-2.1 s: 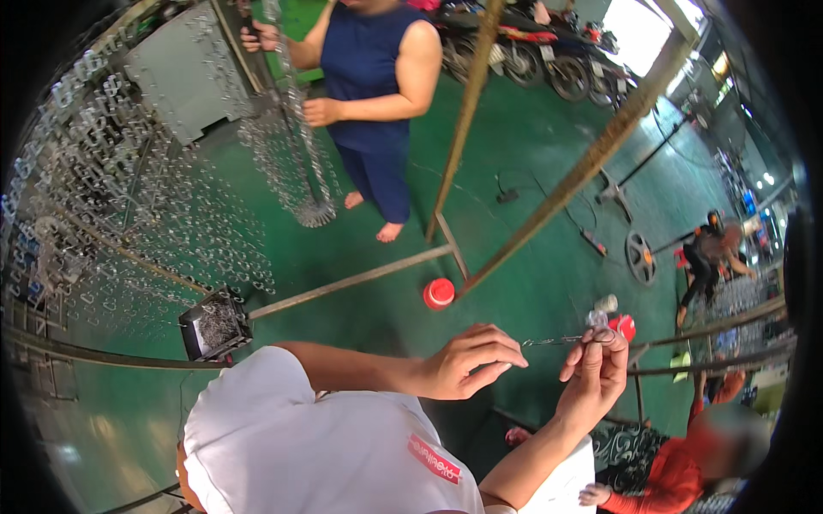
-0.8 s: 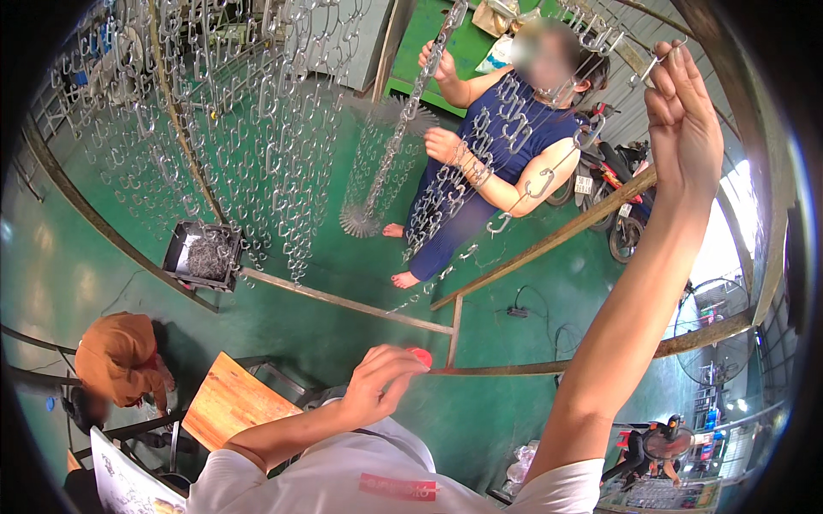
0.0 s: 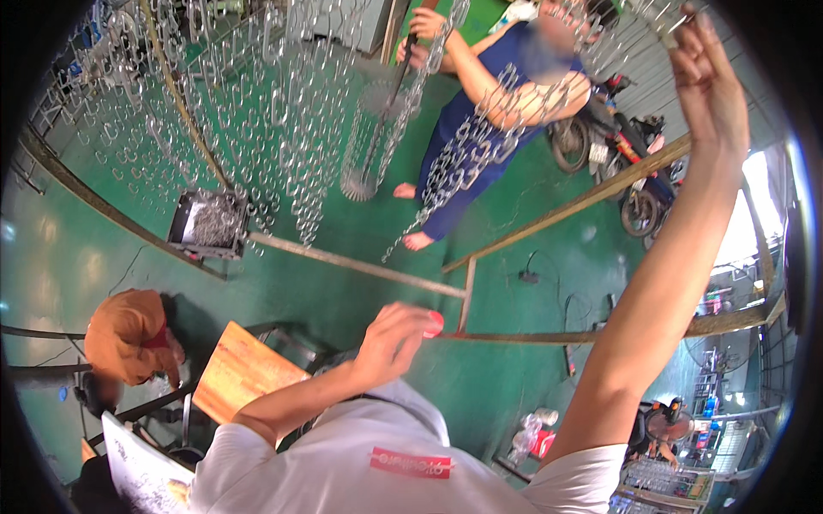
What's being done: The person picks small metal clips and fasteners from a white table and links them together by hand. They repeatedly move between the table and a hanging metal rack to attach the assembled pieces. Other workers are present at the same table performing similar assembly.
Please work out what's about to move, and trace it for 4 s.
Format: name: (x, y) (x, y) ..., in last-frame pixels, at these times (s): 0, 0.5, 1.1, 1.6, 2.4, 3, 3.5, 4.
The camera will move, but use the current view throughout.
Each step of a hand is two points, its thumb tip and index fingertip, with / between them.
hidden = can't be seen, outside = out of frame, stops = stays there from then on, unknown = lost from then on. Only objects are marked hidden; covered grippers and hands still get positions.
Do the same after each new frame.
long chain of metal clips and hooks: (495, 150) (477, 205) (477, 205) (476, 193) hidden hidden hidden hidden
short chain of metal clips and hooks: hidden hidden hidden hidden (459, 367) (391, 513) outside outside
left hand: (418, 330)/(434, 326) (398, 277)/(399, 251) (412, 236)/(413, 221) (405, 252)/(411, 245) (454, 365)/(469, 368) (392, 504)/outside outside outside

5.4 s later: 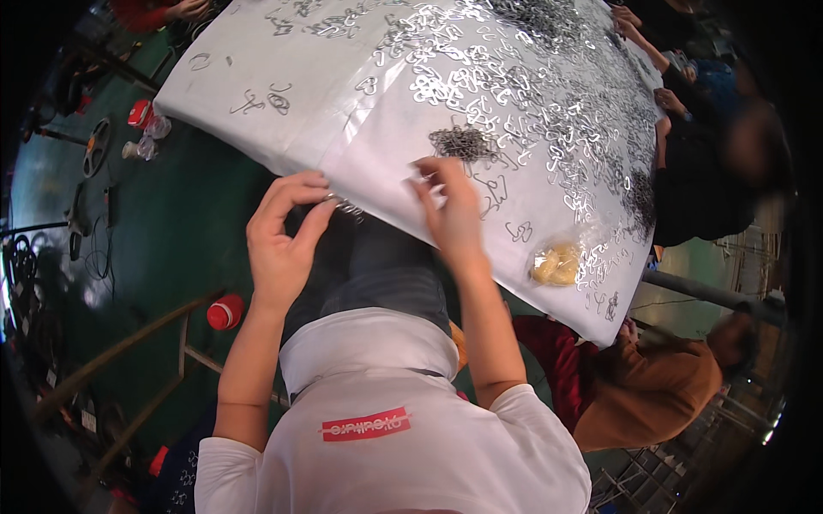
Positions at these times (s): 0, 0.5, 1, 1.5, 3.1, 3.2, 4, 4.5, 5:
short chain of metal clips and hooks: (347, 208) (344, 211) (351, 220) (347, 228) (345, 215) (346, 216) (320, 225) (314, 230) (303, 231)
thin wire hook: hidden hidden (460, 161) (354, 219) hidden hidden hidden hidden hidden
flat silver clip: hidden hidden hidden hidden (344, 201) (344, 201) (317, 219) hidden hidden
thin wire hook: hidden hidden hidden hidden hidden hidden (458, 130) (318, 208) hidden
left hand: (327, 206)/(323, 195) (324, 213)/(324, 203) (335, 222)/(332, 210) (343, 233)/(336, 228) (333, 210)/(316, 160) (332, 216)/(318, 169) (310, 230)/(298, 196) (313, 236)/(269, 192) (290, 176)/(280, 148)
right hand: (414, 185)/(421, 171) (482, 149)/(484, 145) (459, 163)/(460, 160) (356, 214)/(358, 211) (348, 223)/(355, 215) (347, 226)/(354, 216) (461, 132)/(463, 124) (323, 220)/(340, 197) (330, 217)/(357, 202)

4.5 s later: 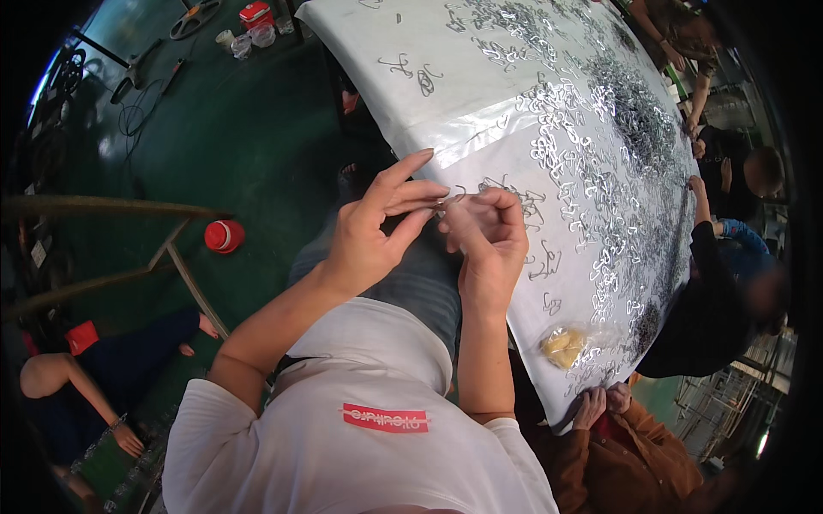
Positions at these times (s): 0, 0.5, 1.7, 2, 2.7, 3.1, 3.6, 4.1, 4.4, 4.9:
short chain of metal clips and hooks: (438, 208) (428, 203) (434, 219) (436, 218) (410, 198) (414, 213) (412, 220) (427, 223) (432, 240) (438, 241)
flat silver clip: hidden hidden (448, 193) (436, 199) (408, 182) hidden hidden hidden hidden hidden
thin wire hook: hidden hidden hidden hidden (554, 216) (449, 226) (424, 219) hidden hidden hidden
flat silver clip: hidden hidden hidden hidden hidden hidden hidden hidden (547, 130) (493, 148)
left hand: (427, 212)/(426, 151) (418, 150)/(426, 122) (437, 198)/(443, 184) (424, 204)/(435, 192) (397, 187)/(407, 174) (404, 213)/(414, 200) (406, 223)/(414, 207) (456, 148)/(466, 142) (542, 135)/(547, 131) (488, 148)/(491, 142)
right hand: (456, 205)/(477, 195) (459, 207)/(489, 208) (438, 226)/(456, 227) (456, 222)/(469, 214) (555, 216)/(558, 214) (460, 233)/(460, 227) (433, 220)/(438, 215) (420, 236)/(431, 234) (423, 247)/(434, 243) (429, 249)/(439, 245)

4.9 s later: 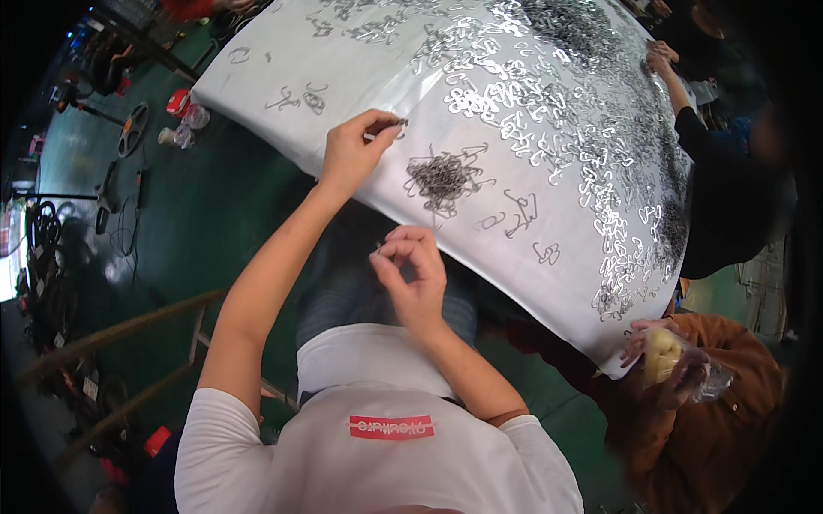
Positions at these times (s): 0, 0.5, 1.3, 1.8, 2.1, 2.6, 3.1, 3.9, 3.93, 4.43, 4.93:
short chain of metal clips and hooks: (378, 248) (368, 246) (363, 242) (371, 244) (372, 243) (364, 234) (373, 251) (382, 240) (382, 241) (368, 236) (373, 234)
flat silver clip: (401, 127) (366, 237) hidden hidden hidden hidden hidden hidden hidden hidden hidden
thin wire hook: hidden hidden (486, 163) (379, 237) (378, 227) hidden hidden hidden hidden hidden hidden
flat silver clip: hidden hidden hidden hidden hidden hidden (453, 68) (381, 230) (382, 232) hidden hidden
left hand: (395, 130)/(398, 122) (354, 246)/(355, 235) (353, 248)/(353, 237) (365, 249)/(363, 239) (366, 248)/(367, 237) (351, 223)/(354, 210) (454, 78)/(449, 75) (370, 235)/(370, 226) (370, 237)/(370, 228) (358, 239)/(359, 228) (364, 241)/(364, 229)
right hand: (373, 260)/(381, 252) (363, 259)/(370, 251) (493, 172)/(498, 166) (388, 241)/(406, 215) (381, 236)/(400, 217) (378, 234)/(401, 219) (374, 263)/(393, 251) (387, 253)/(404, 244) (385, 254)/(401, 243) (484, 142)/(485, 139) (473, 149)/(479, 141)

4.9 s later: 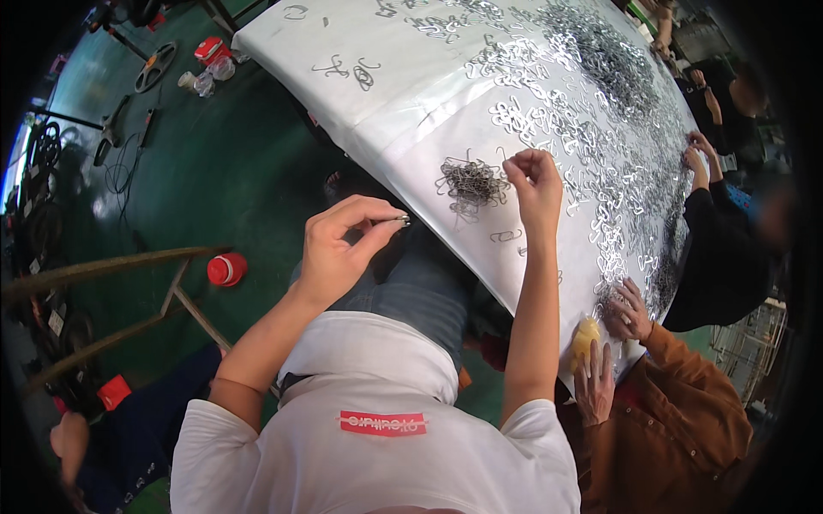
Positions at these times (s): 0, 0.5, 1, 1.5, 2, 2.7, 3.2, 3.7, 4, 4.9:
short chain of metal clips and hooks: (405, 221) (410, 216) (400, 222) (406, 229) (392, 238) (394, 245) (412, 236) (390, 243) (372, 235) (372, 220)
thin wire hook: (503, 157) (417, 212) hidden hidden hidden hidden hidden hidden hidden hidden
flat silver clip: hidden hidden hidden hidden (485, 87) (451, 109) (410, 227) hidden hidden hidden
thin wire hook: hidden hidden (508, 236) (508, 236) (508, 236) (508, 236) (508, 236) (500, 235) (511, 207) (403, 95)
left hand: (394, 226)/(398, 214) (399, 221)/(404, 208) (463, 111)/(468, 106) (501, 105)/(506, 98) (484, 93)/(481, 86) (445, 113)/(445, 108) (403, 235)/(405, 223) (369, 243)/(370, 233) (362, 239)/(360, 228) (367, 232)/(360, 220)
right hand: (507, 164)/(515, 158) (425, 208)/(452, 200) (407, 235)/(435, 228) (410, 239)/(425, 234) (394, 249)/(411, 243) (398, 253)/(417, 249) (409, 249)/(428, 240) (513, 230)/(515, 225) (513, 206)/(513, 199) (415, 101)/(416, 99)

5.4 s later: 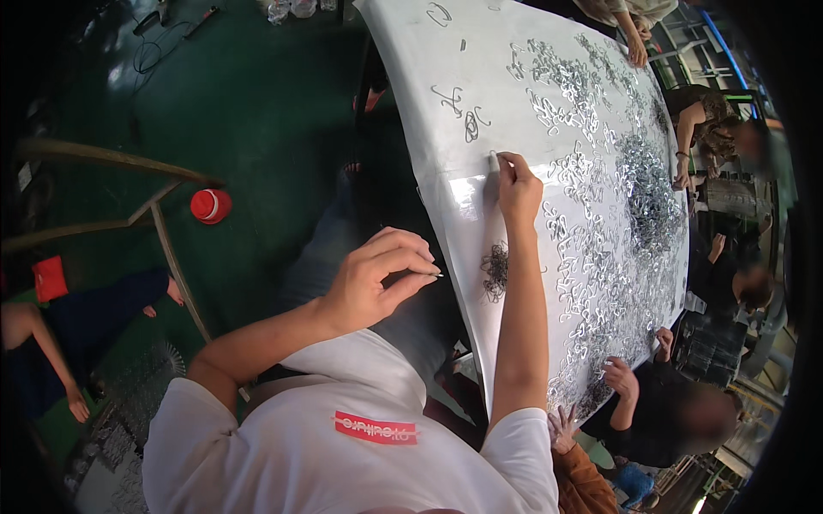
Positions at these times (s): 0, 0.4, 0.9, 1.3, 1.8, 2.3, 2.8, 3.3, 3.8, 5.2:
short chain of metal clips and hooks: (437, 274) (433, 282) (431, 281) (430, 279) (433, 285) (436, 273) (449, 256) (459, 277) (445, 296) (437, 291)
thin wire hook: (494, 157) (508, 160) (504, 159) (494, 148) (500, 161) (490, 158) (498, 196) (467, 279) hidden hidden
flat silver clip: hidden hidden hidden hidden hidden hidden hidden hidden (547, 208) (438, 288)
left hand: (427, 279)/(430, 272) (424, 286)/(426, 280) (420, 285)/(422, 279) (422, 283)/(423, 279) (423, 289)/(424, 283) (423, 279)/(424, 271) (439, 261)/(442, 254) (443, 277)/(449, 272) (533, 208)/(537, 202) (425, 290)/(432, 284)
right hand: (501, 163)/(505, 157) (510, 166)/(505, 161) (512, 159)/(516, 161) (498, 146)/(504, 149) (506, 159)/(508, 161) (494, 163)/(497, 164) (500, 196)/(493, 198) (473, 276)/(473, 274) (439, 305)/(447, 301) (478, 294)/(485, 297)

